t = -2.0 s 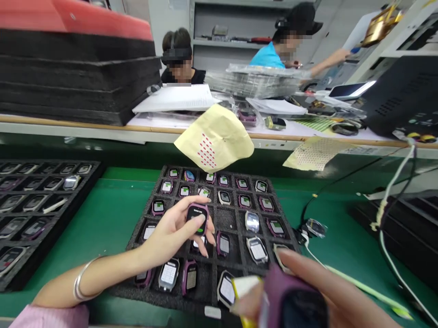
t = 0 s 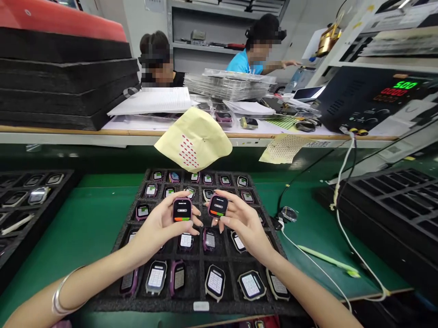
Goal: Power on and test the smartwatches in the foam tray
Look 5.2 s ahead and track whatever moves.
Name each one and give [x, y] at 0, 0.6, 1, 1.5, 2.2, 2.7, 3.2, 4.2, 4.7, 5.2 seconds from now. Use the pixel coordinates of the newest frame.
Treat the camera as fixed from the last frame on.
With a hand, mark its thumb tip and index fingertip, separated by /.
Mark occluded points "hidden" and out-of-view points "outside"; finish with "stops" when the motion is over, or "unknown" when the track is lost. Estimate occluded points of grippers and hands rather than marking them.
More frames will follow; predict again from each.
purple smartwatch: [182, 210] [186, 214] [187, 217] [183, 214] [182, 212] [181, 209] [182, 210] [183, 200] stops
purple smartwatch: [218, 206] [216, 209] [219, 216] [211, 214] [214, 218] [210, 217] [207, 209] [204, 206] stops
purple smartwatch: [133, 236] [133, 236] [133, 236] [133, 236] [133, 236] [133, 236] [133, 236] [133, 236] [133, 236] [140, 218]
white smartwatch: [250, 231] [250, 231] [250, 231] [250, 231] [250, 231] [250, 231] [250, 231] [250, 231] [250, 231] [252, 219]
black foam tray of smartwatches: [198, 231] [198, 231] [198, 231] [198, 231] [198, 231] [198, 231] [198, 231] [196, 224] [192, 214] [194, 214]
left hand: [195, 219]/[193, 192] [197, 226]/[198, 195] [197, 226]/[200, 196] [196, 217]/[197, 193] [195, 216]/[195, 197] [196, 222]/[192, 191] [194, 221]/[189, 190] [129, 234]/[129, 213] [135, 227]/[140, 212] [143, 226]/[143, 211]
right hand: [219, 215]/[215, 191] [214, 217]/[213, 194] [215, 213]/[212, 202] [212, 223]/[208, 199] [217, 215]/[210, 203] [211, 228]/[207, 202] [206, 221]/[202, 196] [260, 221]/[258, 213] [253, 231]/[249, 219] [254, 225]/[253, 211]

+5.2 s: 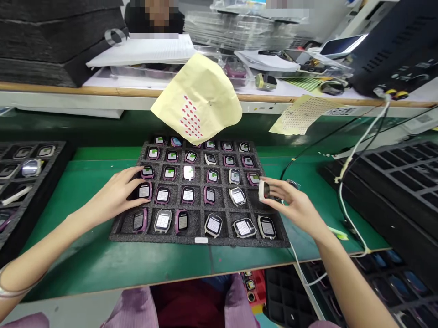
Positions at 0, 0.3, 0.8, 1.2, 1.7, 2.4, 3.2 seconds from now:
purple smartwatch: [144, 190] [155, 170] [178, 176] [186, 184] [185, 187] stops
white smartwatch: [264, 190] [247, 182] [218, 170] [222, 178] [221, 182] stops
left hand: [148, 198]/[147, 183] [160, 181]/[160, 164] [177, 185]/[190, 164] [189, 193]/[197, 167] [193, 191]/[198, 166] [193, 194]/[199, 168] [195, 194]/[201, 172]
right hand: [262, 197]/[261, 183] [239, 190]/[241, 168] [219, 182]/[216, 158] [222, 182]/[217, 167] [219, 187]/[216, 171] [221, 189]/[216, 171] [220, 182]/[217, 174]

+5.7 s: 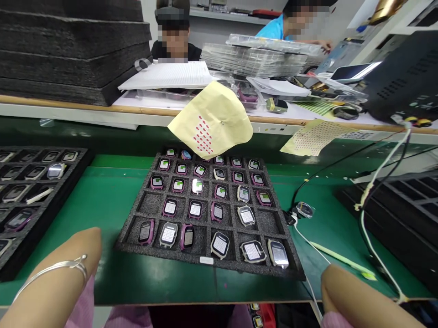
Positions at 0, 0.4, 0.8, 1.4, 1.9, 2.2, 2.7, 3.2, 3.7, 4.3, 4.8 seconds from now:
purple smartwatch: hidden hidden [194, 199] [195, 203] [194, 200] [193, 203] [193, 202] [182, 201] [147, 204] hidden hidden
white smartwatch: hidden [245, 192] [230, 202] [229, 209] [229, 210] [231, 214] [226, 214] [253, 215] [268, 221] hidden hidden
purple smartwatch: [170, 207] [170, 207] [170, 207] [170, 207] [170, 207] [170, 207] [170, 207] [170, 207] [170, 207] [170, 206] [187, 184]
white smartwatch: [246, 215] [246, 215] [246, 215] [246, 215] [246, 215] [246, 215] [246, 215] [246, 215] [246, 215] [246, 216] [243, 206]

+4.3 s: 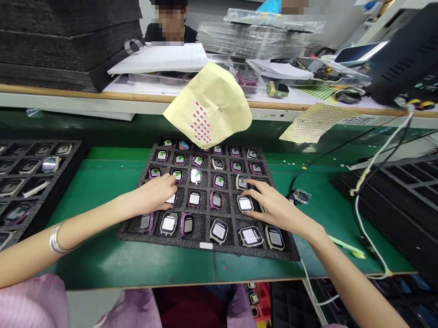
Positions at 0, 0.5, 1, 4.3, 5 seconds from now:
purple smartwatch: [170, 197] [187, 174] [192, 192] [156, 174] [194, 192]
white smartwatch: [245, 203] [243, 192] [229, 194] [244, 179] [228, 187]
left hand: [168, 202]/[170, 194] [190, 183]/[191, 166] [187, 191]/[204, 179] [175, 198]/[178, 152] [202, 206]/[207, 172]
right hand: [248, 209]/[243, 197] [236, 206]/[238, 181] [230, 196]/[223, 179] [242, 188]/[242, 159] [224, 187]/[221, 173]

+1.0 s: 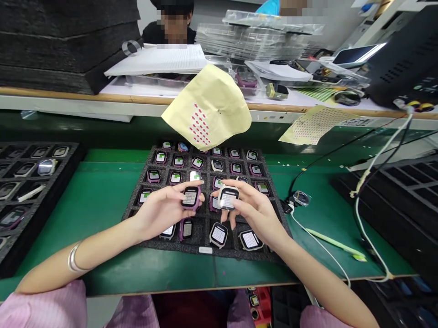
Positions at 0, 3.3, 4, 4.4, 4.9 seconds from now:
purple smartwatch: [191, 196] [152, 180] [192, 196] stops
white smartwatch: [228, 198] [244, 183] [227, 191] stops
left hand: [186, 195]/[203, 182] [172, 204]/[176, 156] [201, 210]/[205, 175] [202, 207]/[204, 174] [198, 199]/[202, 171]
right hand: [229, 200]/[222, 181] [242, 192]/[241, 162] [223, 190]/[221, 176] [224, 195]/[220, 174] [225, 202]/[222, 174]

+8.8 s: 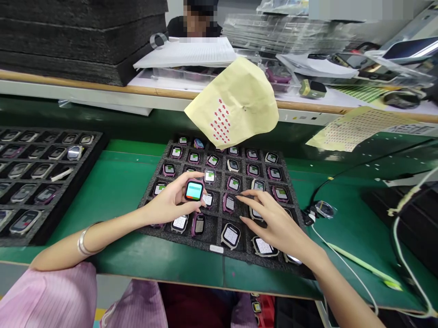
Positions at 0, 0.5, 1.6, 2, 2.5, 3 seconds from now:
purple smartwatch: [207, 199] [207, 199] [214, 191] [209, 200] [209, 199] [207, 195]
purple smartwatch: [229, 203] [229, 203] [247, 199] [249, 201] [251, 205] [246, 208]
left hand: [203, 203]/[206, 177] [202, 205]/[205, 175] [217, 205]/[217, 185] [209, 219]/[219, 193] [215, 207]/[221, 188] [210, 206]/[219, 181]
right hand: [246, 213]/[235, 198] [233, 211]/[225, 197] [235, 212]/[241, 188] [247, 199]/[243, 185] [258, 195]/[244, 190] [250, 203]/[241, 189]

